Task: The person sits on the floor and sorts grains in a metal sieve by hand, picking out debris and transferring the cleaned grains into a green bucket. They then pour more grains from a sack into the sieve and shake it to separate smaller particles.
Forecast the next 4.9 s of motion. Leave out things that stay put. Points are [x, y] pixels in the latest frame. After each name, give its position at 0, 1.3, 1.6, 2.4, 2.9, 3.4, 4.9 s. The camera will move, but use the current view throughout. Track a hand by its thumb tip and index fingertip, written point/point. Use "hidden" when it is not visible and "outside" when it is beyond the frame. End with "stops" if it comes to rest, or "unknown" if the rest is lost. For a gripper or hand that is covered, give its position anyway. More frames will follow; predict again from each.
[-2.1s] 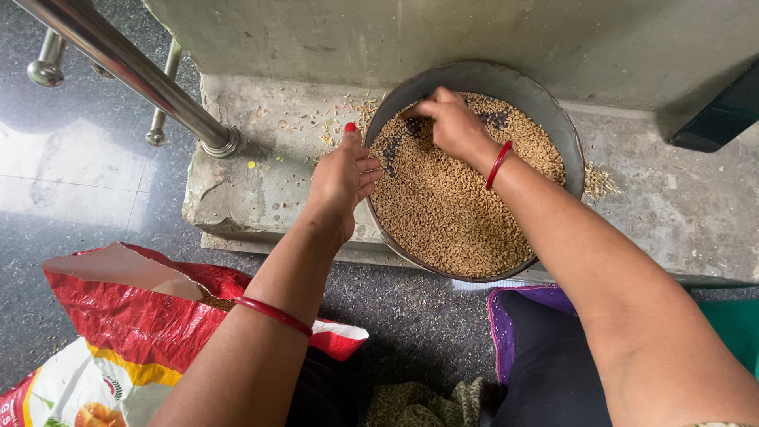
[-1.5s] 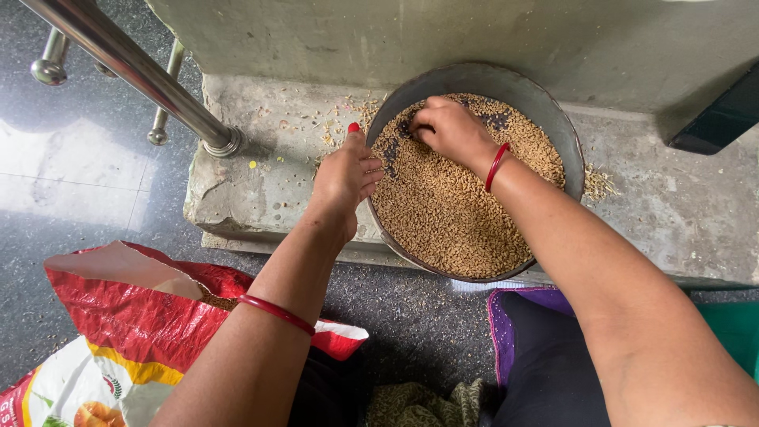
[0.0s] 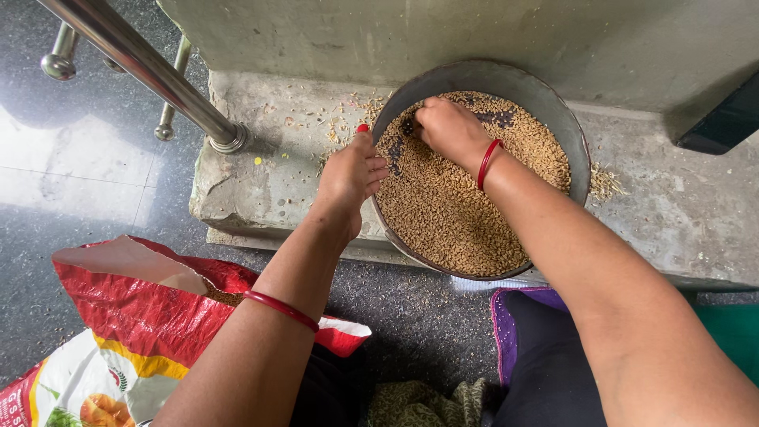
left hand: [365, 134]/[375, 146] [370, 137]/[377, 148] [372, 139]/[378, 150] [366, 137]/[376, 148] [367, 136]/[373, 142] [372, 138]/[377, 146] [379, 142]/[379, 148]
right hand: [428, 130]/[428, 127] [423, 132]/[426, 127] [423, 129]/[423, 129] [385, 93]/[381, 92] [504, 90]/[487, 85] [502, 110]/[473, 96] [477, 108]/[475, 103]

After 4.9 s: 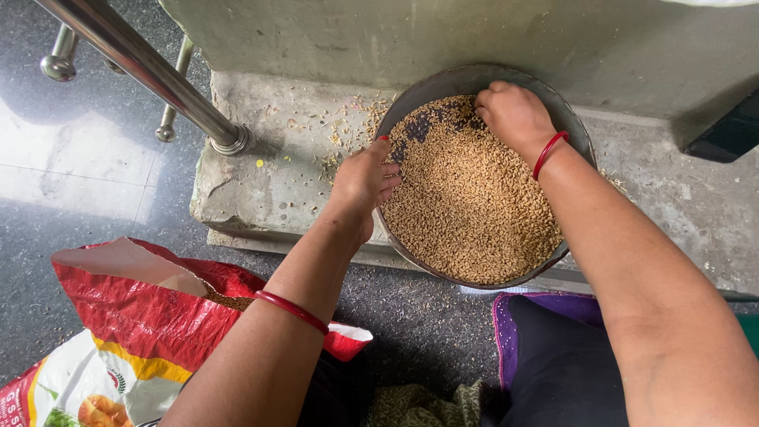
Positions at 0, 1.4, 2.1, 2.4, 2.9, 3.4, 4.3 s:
left hand: [384, 145]/[383, 150] [390, 143]/[391, 153] [391, 140]/[393, 151] [406, 142]/[404, 150] [411, 144]/[406, 150] [401, 144]/[401, 154] [422, 143]/[422, 149]
right hand: [481, 111]/[480, 107] [481, 107]/[480, 107] [488, 99]/[489, 100] [517, 100]/[519, 97] [488, 113]/[479, 106] [482, 110]/[485, 108] [546, 80]/[548, 79]

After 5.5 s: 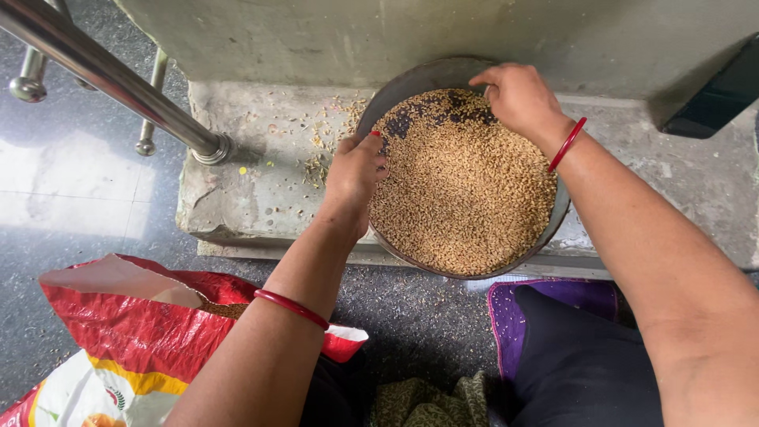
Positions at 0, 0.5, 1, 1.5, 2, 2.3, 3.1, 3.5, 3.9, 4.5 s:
left hand: [377, 138]/[376, 137] [376, 140]/[376, 145] [377, 139]/[379, 148] [379, 141]/[379, 151] [381, 143]/[382, 151] [380, 142]/[383, 150] [383, 151]/[360, 155] [384, 155]/[375, 168] [385, 156]/[375, 165] [390, 154]/[368, 161]
right hand: [491, 90]/[474, 82] [481, 93]/[462, 90] [459, 95]/[453, 93] [457, 92]/[455, 92] [460, 98]/[461, 94] [470, 90]/[472, 89] [457, 97]/[456, 98] [459, 97]/[460, 97] [460, 97]/[455, 95] [486, 76]/[488, 76]

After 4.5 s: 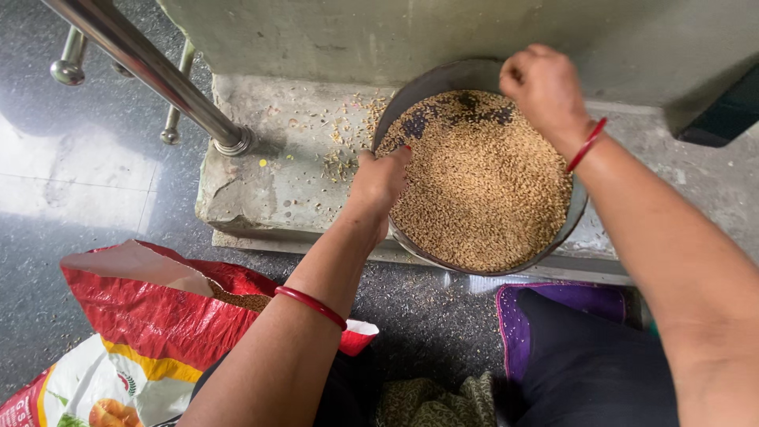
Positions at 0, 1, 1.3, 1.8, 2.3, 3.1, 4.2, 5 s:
left hand: [408, 150]/[384, 156] [420, 138]/[416, 142] [403, 131]/[395, 136] [379, 135]/[377, 141] [382, 138]/[380, 146] [376, 143]/[376, 152] [365, 144]/[373, 147] [372, 147]/[375, 150]
right hand: [504, 77]/[506, 77] [633, 94]/[622, 80] [508, 219]/[484, 222] [435, 238]/[421, 236] [406, 189]/[402, 184] [388, 85]/[383, 85] [441, 117]/[426, 113] [428, 125]/[410, 127]

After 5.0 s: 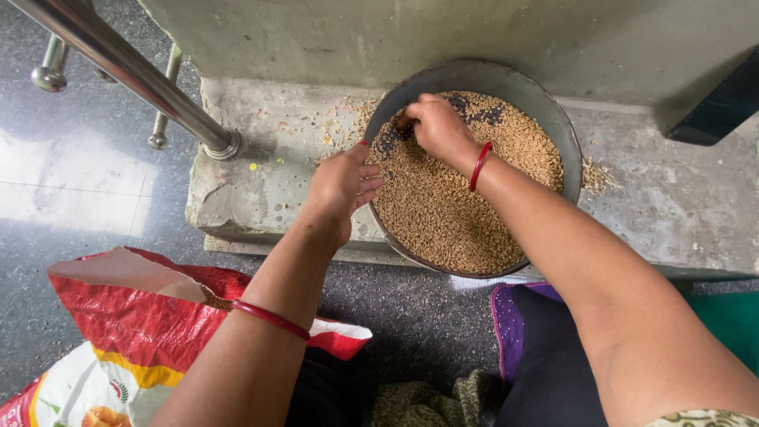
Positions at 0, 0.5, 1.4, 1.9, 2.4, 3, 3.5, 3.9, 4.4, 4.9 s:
right hand: [419, 125]/[402, 127] [412, 131]/[400, 121] [408, 124]/[407, 120] [411, 128]/[413, 122] [410, 126]/[409, 127] [411, 107]/[417, 106] [386, 85]/[382, 83] [403, 154]/[393, 151] [432, 238]/[409, 241] [491, 166]/[447, 171]

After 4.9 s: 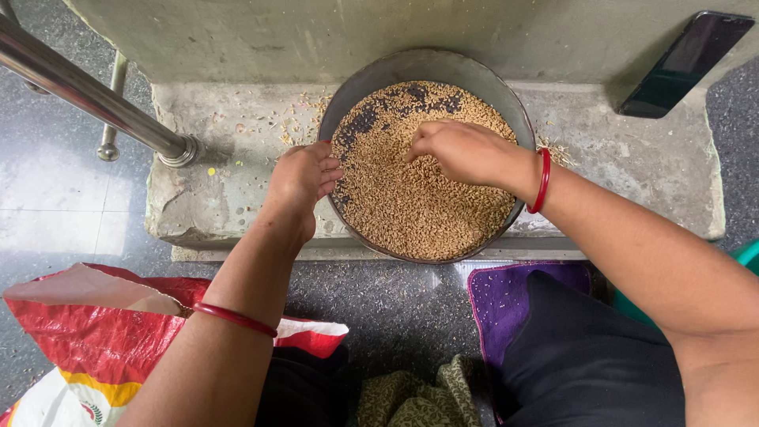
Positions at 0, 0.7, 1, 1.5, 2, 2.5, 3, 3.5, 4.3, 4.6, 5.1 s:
round metal sieve: [427, 155] [427, 155] [429, 157] [463, 164] [591, 225] outside outside outside outside outside outside
left hand: [324, 147]/[328, 147] [333, 165]/[296, 166] [348, 190]/[330, 183] [362, 201]/[358, 189] [451, 170]/[442, 176] [721, 196]/[662, 186] outside outside outside outside outside/[752, 172]
right hand: [450, 154]/[409, 162] [523, 104]/[546, 87] [521, 137]/[514, 150] [563, 139]/[560, 135] [696, 194]/[667, 194] outside outside outside outside outside outside

